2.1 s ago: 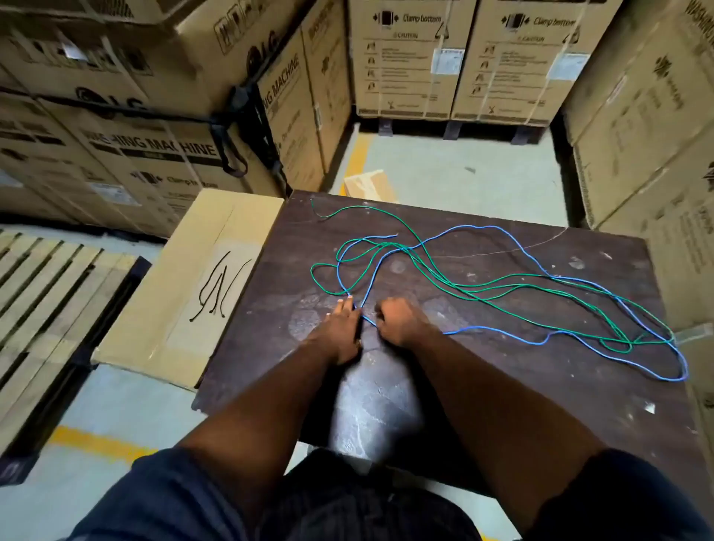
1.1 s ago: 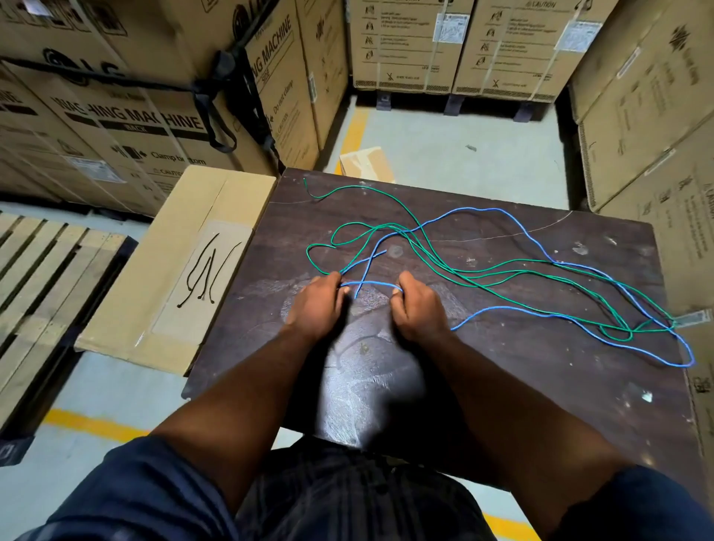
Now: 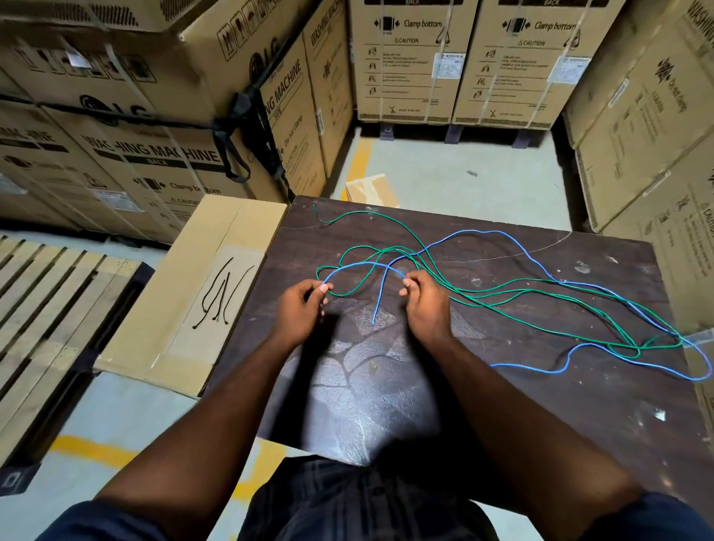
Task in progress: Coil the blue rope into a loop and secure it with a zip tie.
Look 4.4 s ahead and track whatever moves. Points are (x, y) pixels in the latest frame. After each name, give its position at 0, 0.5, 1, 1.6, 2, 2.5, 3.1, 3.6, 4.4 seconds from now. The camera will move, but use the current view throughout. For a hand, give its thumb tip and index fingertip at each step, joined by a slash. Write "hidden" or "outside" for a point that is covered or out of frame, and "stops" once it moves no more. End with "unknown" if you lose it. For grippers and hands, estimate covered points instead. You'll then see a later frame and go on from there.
blue rope: (469, 296) (462, 301) (456, 311) (449, 309) (469, 314) (482, 312) (478, 306) (469, 300) (463, 295)
left hand: (325, 287)/(330, 293) (332, 287)/(347, 273) (334, 299)/(345, 289) (349, 292)/(352, 294) (386, 289)/(389, 297) (412, 299)/(421, 313) (414, 293)/(416, 310) (409, 255)/(405, 265) (401, 266)/(397, 279)
right hand: (410, 281)/(404, 283) (338, 293)/(341, 306) (341, 307)/(332, 308) (361, 326)/(345, 314) (385, 303)/(377, 323) (453, 266)/(443, 251) (451, 265)/(437, 249) (423, 278)/(410, 287) (439, 258)/(448, 289)

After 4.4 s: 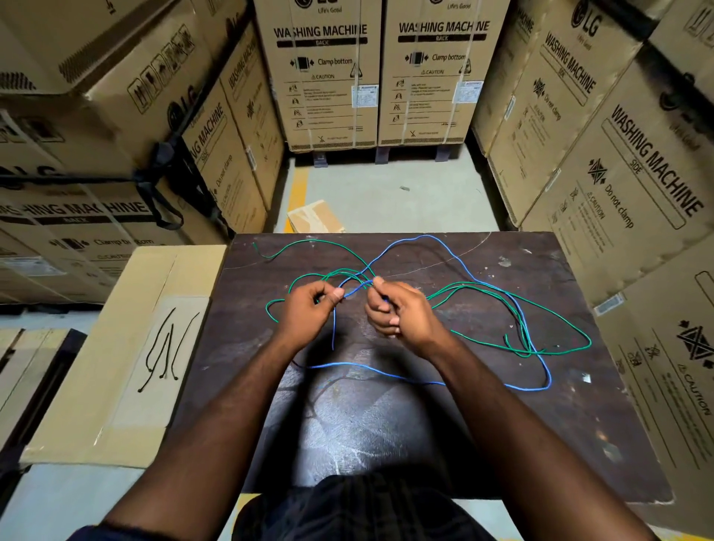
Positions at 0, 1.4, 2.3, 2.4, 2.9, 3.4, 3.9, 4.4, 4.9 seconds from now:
blue rope: (402, 307) (397, 303) (383, 310) (384, 304) (388, 271) (395, 294) (371, 300) (381, 298) (398, 289)
left hand: (342, 290)/(340, 303) (355, 291)/(356, 311) (350, 285)/(355, 300) (350, 297)/(355, 313) (355, 315)/(356, 320) (366, 322)/(371, 335) (343, 277)/(349, 287) (353, 293)/(358, 312) (369, 312)/(369, 335)
right hand: (370, 279)/(382, 306) (370, 265)/(367, 289) (363, 270)/(370, 311) (374, 249)/(376, 292) (417, 198)/(399, 211) (406, 236)/(399, 249) (369, 276)/(375, 313) (387, 262)/(403, 289) (427, 238)/(414, 256)

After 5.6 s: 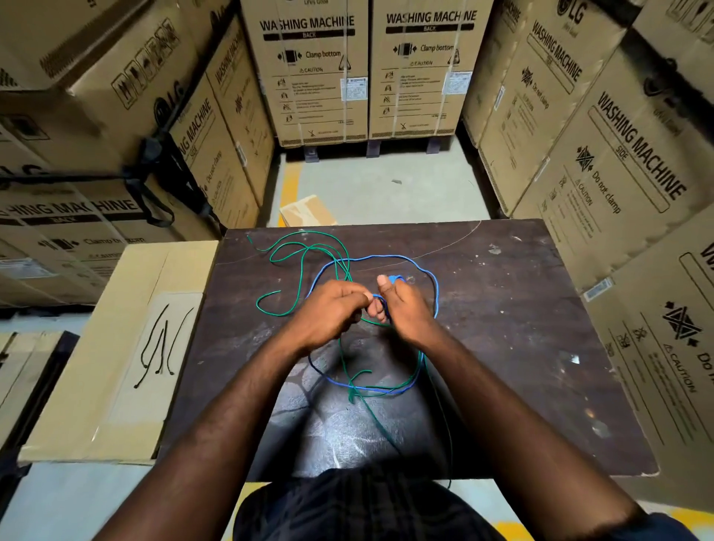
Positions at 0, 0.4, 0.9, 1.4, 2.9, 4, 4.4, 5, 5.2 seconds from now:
blue rope: (385, 301) (372, 300) (385, 295) (389, 278) (386, 285) (387, 278) (383, 264) (379, 273) (378, 279)
left hand: (365, 294)/(372, 312) (356, 259)/(357, 282) (355, 270)/(352, 286) (361, 271)/(359, 295) (351, 246)/(354, 263) (369, 290)/(367, 315) (365, 297)/(364, 325) (357, 276)/(362, 297) (341, 252)/(341, 270)
right hand: (380, 276)/(378, 308) (369, 288)/(385, 322) (374, 268)/(393, 299) (404, 228)/(413, 263) (385, 282)/(411, 310) (408, 207)/(413, 230) (388, 220)/(374, 227) (362, 254)/(363, 285) (371, 262)/(367, 295)

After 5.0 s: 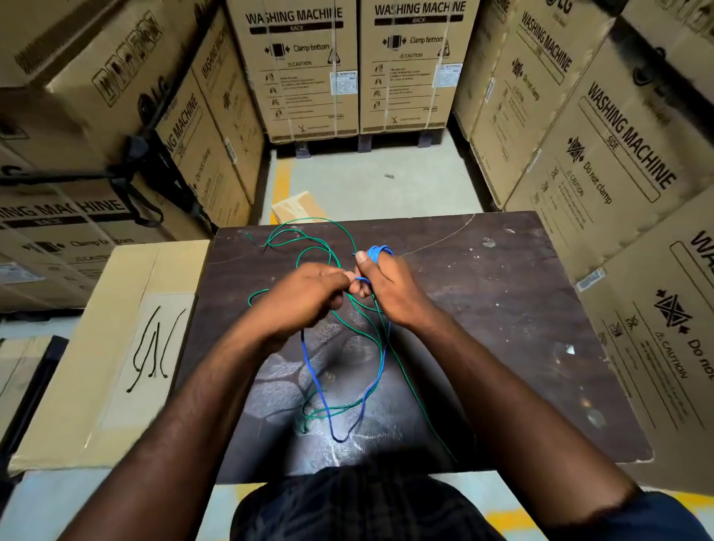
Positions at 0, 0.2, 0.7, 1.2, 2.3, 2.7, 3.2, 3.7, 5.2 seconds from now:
blue rope: (374, 270) (373, 275) (355, 278) (375, 275) (392, 255) (361, 272) (374, 259) (402, 240) (344, 272)
left hand: (351, 273)/(358, 295) (335, 249)/(336, 268) (315, 221)/(320, 246) (345, 276)/(347, 301) (347, 276)/(338, 301) (317, 222)/(316, 242) (340, 255)/(334, 279) (352, 286)/(346, 313) (314, 218)/(313, 240)
right hand: (357, 251)/(358, 282) (366, 258)/(363, 292) (352, 271)/(362, 308) (368, 236)/(375, 270) (377, 241)/(375, 262) (358, 261)/(358, 302) (374, 229)/(380, 271) (421, 186)/(405, 220) (331, 270)/(348, 305)

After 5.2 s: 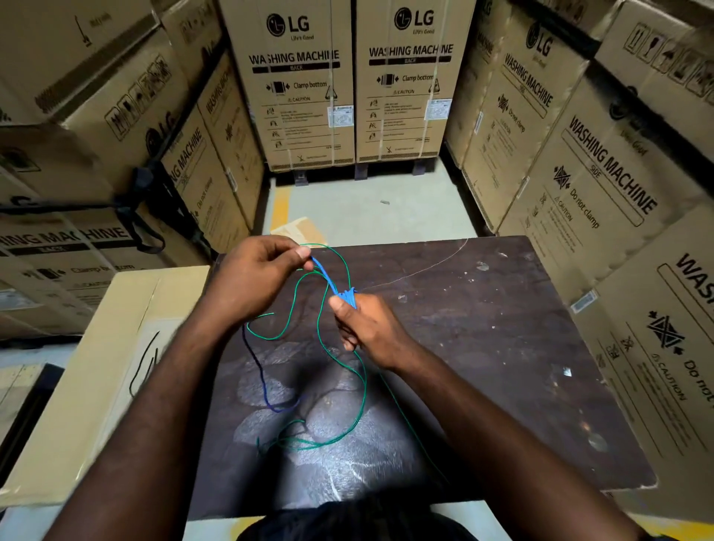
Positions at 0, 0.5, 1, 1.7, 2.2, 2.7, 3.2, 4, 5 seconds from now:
blue rope: (343, 297) (344, 312) (358, 289) (368, 272) (369, 286) (355, 314) (343, 328) (369, 296) (380, 307)
left hand: (314, 245)/(313, 266) (321, 282)/(321, 302) (332, 317)/(335, 336) (345, 319)/(347, 339) (338, 304)/(338, 324) (329, 286)/(328, 301) (328, 283)/(325, 288) (337, 332)/(347, 350) (347, 309)/(342, 317)
right hand: (330, 295)/(347, 329) (329, 314)/(321, 310) (337, 311)/(331, 281) (354, 294)/(351, 276) (345, 298)/(352, 305) (330, 330)/(340, 333) (327, 332)/(324, 352) (356, 278)/(341, 287) (363, 309)/(364, 328)

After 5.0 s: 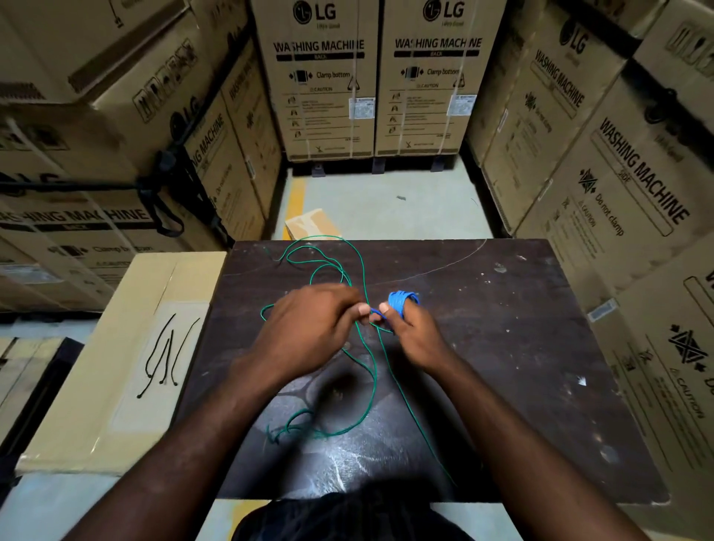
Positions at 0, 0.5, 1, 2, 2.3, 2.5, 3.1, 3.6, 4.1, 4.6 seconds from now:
blue rope: (398, 303) (372, 324) (377, 338) (382, 309) (370, 315) (365, 314) (362, 324) (370, 336) (357, 318) (326, 322)
left hand: (367, 303)/(360, 311) (344, 275)/(342, 282) (345, 320)/(342, 339) (362, 335)/(351, 344) (363, 306)/(350, 313) (354, 299)/(348, 304) (360, 317)/(366, 296) (363, 330)/(362, 315) (359, 303)/(348, 301) (325, 297)/(306, 309)
right hand: (380, 304)/(379, 323) (362, 323)/(361, 358) (374, 314)/(377, 349) (386, 275)/(373, 296) (362, 290)/(355, 310) (365, 306)/(344, 302) (350, 343)/(332, 328) (358, 361)/(333, 342) (361, 323)/(355, 301) (340, 313)/(326, 296)

